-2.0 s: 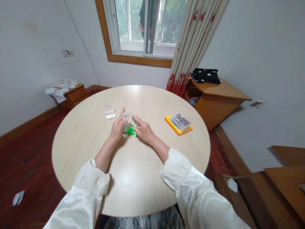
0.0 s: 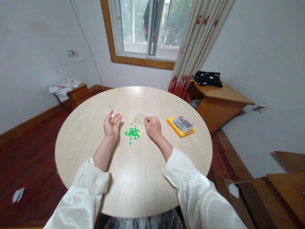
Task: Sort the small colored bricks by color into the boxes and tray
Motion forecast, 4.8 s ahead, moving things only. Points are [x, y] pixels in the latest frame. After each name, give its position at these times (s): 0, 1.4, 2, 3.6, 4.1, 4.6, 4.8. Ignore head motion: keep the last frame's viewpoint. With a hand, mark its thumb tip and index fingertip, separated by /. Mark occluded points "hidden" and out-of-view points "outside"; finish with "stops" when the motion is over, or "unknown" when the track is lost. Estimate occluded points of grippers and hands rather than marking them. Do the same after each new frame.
clear plastic box (green bricks): [140, 119] [133, 116] [127, 116] stops
clear plastic box (brown bricks): [184, 123] [184, 123] [182, 121] [135, 120] [138, 121] stops
left hand: [111, 116]/[114, 110] [129, 124]/[128, 118] [123, 122]/[124, 121] [129, 116]/[135, 114] [135, 120]/[138, 118] [135, 125]/[136, 116] [134, 126]/[136, 118]
right hand: [145, 120]/[143, 120] [137, 120]/[141, 112] [177, 121]/[183, 115] [141, 118]/[137, 115] [145, 120]/[142, 121] [147, 119]/[144, 119] [147, 118]/[144, 118]

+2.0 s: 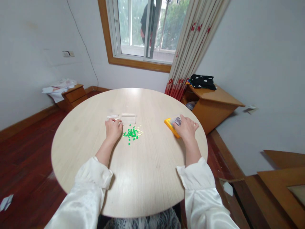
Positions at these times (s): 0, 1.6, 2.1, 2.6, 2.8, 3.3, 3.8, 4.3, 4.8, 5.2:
clear plastic box (brown bricks): [179, 122] [135, 121] [137, 122] [139, 123] [137, 121] [127, 117] [131, 118] [149, 118] [147, 116] [145, 115]
left hand: [122, 124]/[122, 122] [129, 117]/[134, 116] [135, 121]/[137, 119] [134, 126]/[135, 118] [133, 127]/[135, 119] [125, 119]/[126, 110] [131, 119]/[131, 112] [116, 122]/[118, 118] [121, 124]/[122, 120] [125, 124]/[124, 119]
right hand: [174, 122]/[180, 116] [140, 119]/[136, 117] [144, 121]/[140, 123] [145, 120]/[142, 121] [146, 119]/[143, 119] [142, 120]/[143, 113] [134, 126]/[131, 125] [153, 121]/[150, 123] unknown

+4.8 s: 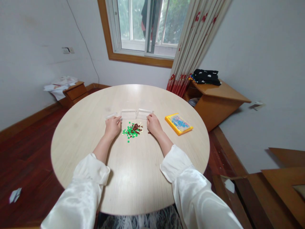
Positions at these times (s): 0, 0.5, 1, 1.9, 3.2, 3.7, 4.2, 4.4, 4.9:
clear plastic box (blue bricks): [179, 123] [179, 123] [177, 120] [132, 117] [133, 119] [138, 119] [135, 117] [126, 119] [131, 124]
left hand: [121, 121]/[122, 117] [124, 121]/[123, 116] [121, 120]/[121, 116] [130, 114]/[133, 108] [127, 114]/[127, 107] [136, 123]/[138, 111] [126, 114]/[124, 105] [117, 109]/[114, 104] [132, 125]/[129, 116]

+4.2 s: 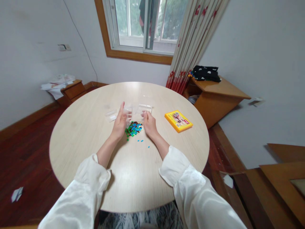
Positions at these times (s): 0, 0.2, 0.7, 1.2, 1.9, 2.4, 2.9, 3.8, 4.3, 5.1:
clear plastic box (blue bricks): [133, 114] [125, 117] [129, 122] [83, 99] [107, 112] [92, 116] [94, 120] [97, 115] [112, 113] [111, 112]
small clear box with label: [112, 115] [112, 115] [112, 115] [112, 115] [112, 115] [112, 115] [112, 115] [107, 109] [128, 99] [129, 105]
left hand: [125, 112]/[123, 103] [115, 107]/[112, 102] [131, 123]/[128, 114] [99, 108]/[94, 113] [114, 112]/[109, 115] [88, 119]/[84, 122] [92, 125]/[87, 128] [102, 120]/[103, 119] [116, 118]/[114, 117] [122, 117]/[124, 116]
right hand: [145, 113]/[141, 113] [140, 114]/[139, 111] [144, 112]/[142, 114] [152, 111]/[151, 107] [143, 117]/[140, 112] [150, 118]/[148, 113] [147, 118]/[144, 114] [118, 114]/[117, 114] [135, 106]/[133, 107] [134, 111]/[133, 110]

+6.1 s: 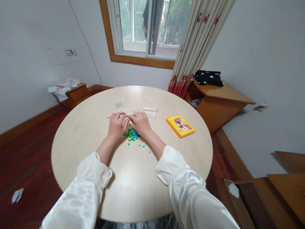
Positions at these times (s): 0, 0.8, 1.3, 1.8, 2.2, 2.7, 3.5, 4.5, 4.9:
small clear box with label: [122, 111] [95, 123] [93, 126] stops
yellow hinged box: [181, 126] [177, 125] [169, 117] [140, 126] [145, 122] [145, 117] [146, 122] [144, 110] [170, 106]
left hand: [128, 120]/[128, 118] [97, 127]/[97, 130] [118, 121]/[118, 121] [138, 127]/[141, 125] [135, 126]/[136, 126] [130, 126]/[131, 121] [129, 125]/[128, 120] [133, 127]/[131, 125] [123, 122]/[122, 127]
right hand: [130, 120]/[128, 118] [173, 132]/[180, 120] [166, 122]/[172, 111] [139, 132]/[142, 118] [157, 121]/[152, 116] [160, 121]/[160, 121] [157, 121]/[155, 121] [153, 119]/[151, 121] [181, 111]/[177, 117]

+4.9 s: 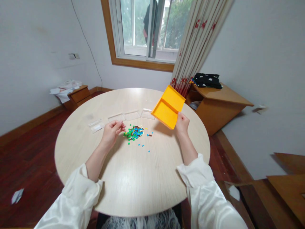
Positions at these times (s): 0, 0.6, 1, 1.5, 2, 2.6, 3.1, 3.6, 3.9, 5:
yellow hinged box: [169, 107] [169, 117] stops
left hand: [124, 121]/[122, 126] [106, 129]/[107, 130] [118, 133]/[121, 133] [126, 129]/[128, 125] [139, 142]/[138, 126] [135, 131]/[138, 130] [133, 130]/[134, 126] [133, 125]/[135, 121] [134, 125]/[135, 122] [129, 120]/[133, 122]
right hand: [179, 111]/[175, 118] [179, 117]/[179, 120] [163, 119]/[160, 116] [130, 136]/[132, 124] [136, 145]/[138, 125] [136, 133]/[133, 129] [143, 130]/[136, 125] [128, 146]/[132, 126] [130, 140]/[127, 129] [144, 126]/[138, 123]

